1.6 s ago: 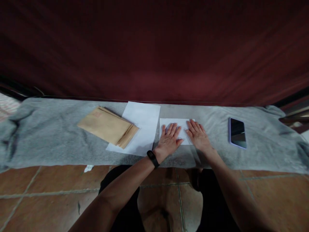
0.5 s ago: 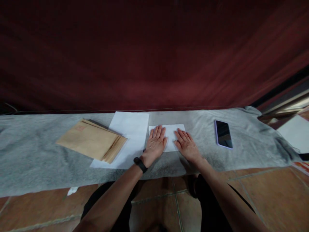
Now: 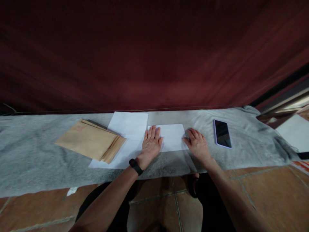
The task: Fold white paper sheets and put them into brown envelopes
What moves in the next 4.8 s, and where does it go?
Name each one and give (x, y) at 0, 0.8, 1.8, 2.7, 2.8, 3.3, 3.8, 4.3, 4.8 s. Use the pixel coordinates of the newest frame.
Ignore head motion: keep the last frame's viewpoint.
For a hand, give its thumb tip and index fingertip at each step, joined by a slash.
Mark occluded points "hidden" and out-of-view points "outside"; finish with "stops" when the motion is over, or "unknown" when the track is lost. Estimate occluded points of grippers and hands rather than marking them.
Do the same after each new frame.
folded white paper sheet: (167, 138) (169, 138) (169, 139) (170, 139) (171, 139) (170, 139) (172, 138) (203, 115) (169, 139)
left hand: (161, 139)/(159, 128) (162, 140)/(161, 130) (169, 142)/(169, 131) (163, 139)/(160, 129) (163, 139)/(160, 129) (164, 140)/(161, 129) (166, 140)/(163, 129) (162, 134)/(158, 121) (159, 128)/(163, 121)
right hand: (185, 139)/(186, 132) (185, 139)/(187, 138) (180, 137)/(177, 131) (179, 138)/(181, 128) (182, 137)/(184, 128) (187, 138)/(188, 136) unknown

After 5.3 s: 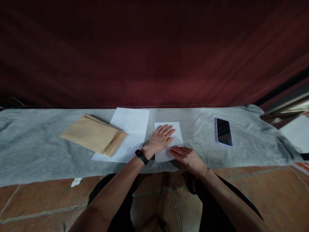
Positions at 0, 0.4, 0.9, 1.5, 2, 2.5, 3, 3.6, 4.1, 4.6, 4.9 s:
folded white paper sheet: (168, 140) (169, 141) (169, 139) (170, 136) (169, 134) (168, 133) (168, 133) (167, 131) stops
left hand: (172, 139)/(175, 132) (164, 132)/(164, 124) (171, 163)/(175, 148) (160, 146)/(161, 146) (156, 139)/(156, 137) (156, 139)/(160, 133) (159, 140)/(166, 134) (168, 142)/(170, 133) (170, 141)/(170, 129) stops
right hand: (177, 158)/(168, 154) (180, 159)/(170, 152) (186, 157)/(174, 148) (184, 146)/(182, 148) (181, 138)/(182, 142) (181, 137)/(181, 140) (180, 136)/(181, 139) (179, 133)/(181, 134) (179, 130)/(181, 130) stops

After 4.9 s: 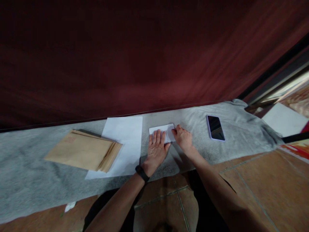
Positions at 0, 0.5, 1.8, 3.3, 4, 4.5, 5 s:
left hand: (168, 144)/(164, 133) (165, 144)/(165, 133) (165, 146)/(161, 135) (161, 140)/(159, 129) (162, 138)/(158, 129) (162, 138)/(157, 129) (161, 136)/(154, 127)
right hand: (173, 130)/(177, 130) (164, 134)/(162, 129) (171, 137)/(171, 128) (167, 138)/(165, 128) (174, 134)/(174, 126) (175, 131)/(173, 128) (174, 131)/(174, 132)

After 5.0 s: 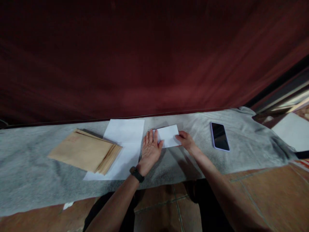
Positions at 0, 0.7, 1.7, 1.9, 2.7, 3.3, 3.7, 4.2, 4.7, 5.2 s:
folded white paper sheet: (166, 137) (167, 135) (165, 145) (164, 145) (165, 146) (165, 145) (164, 145) (167, 145) (165, 145) (161, 146)
left hand: (161, 141)/(156, 131) (158, 136)/(153, 127) (163, 145)/(164, 140) (160, 142)/(159, 140) (154, 141)/(159, 131) (163, 144)/(163, 135) (168, 153)/(163, 140) (162, 154)/(159, 142) (162, 154)/(159, 142) (161, 154)/(157, 143)
right hand: (175, 137)/(175, 138) (176, 135)/(174, 136) (177, 136)/(176, 128) (176, 139)/(175, 140) (179, 143)/(178, 143) (165, 150)/(164, 139) (169, 148)/(168, 138) (177, 146)/(177, 135) (165, 149)/(164, 139) (165, 147)/(165, 138)

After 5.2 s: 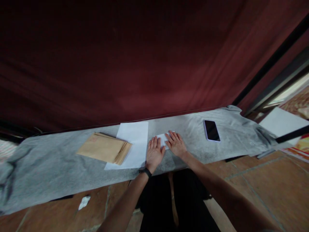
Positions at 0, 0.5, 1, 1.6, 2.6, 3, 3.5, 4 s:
left hand: (164, 148)/(160, 139) (163, 148)/(160, 140) (161, 148)/(161, 141) (165, 150)/(167, 144) (170, 161)/(166, 150) (171, 162)/(170, 151) (165, 155)/(162, 147) (160, 147)/(160, 144)
right hand: (167, 143)/(166, 135) (167, 143)/(166, 135) (168, 145)/(166, 137) (174, 152)/(173, 142) (177, 155)/(177, 144) (174, 154)/(171, 145) (177, 154)/(177, 144) (177, 154)/(177, 144)

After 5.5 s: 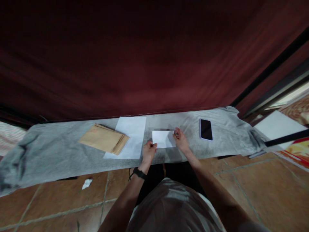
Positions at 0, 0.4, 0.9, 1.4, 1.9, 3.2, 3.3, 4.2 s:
left hand: (158, 144)/(156, 148) (154, 146)/(151, 141) (166, 150)/(163, 140) (163, 152)/(163, 141) (166, 152)/(164, 141) (159, 144)/(157, 135) (158, 144)/(157, 136) (164, 148)/(162, 139)
right hand: (173, 134)/(173, 130) (164, 151)/(163, 142) (167, 151)/(165, 143) (164, 152)/(163, 142) (171, 155)/(171, 145) (165, 144)/(166, 136) (161, 144)/(161, 136) (170, 143)/(170, 135)

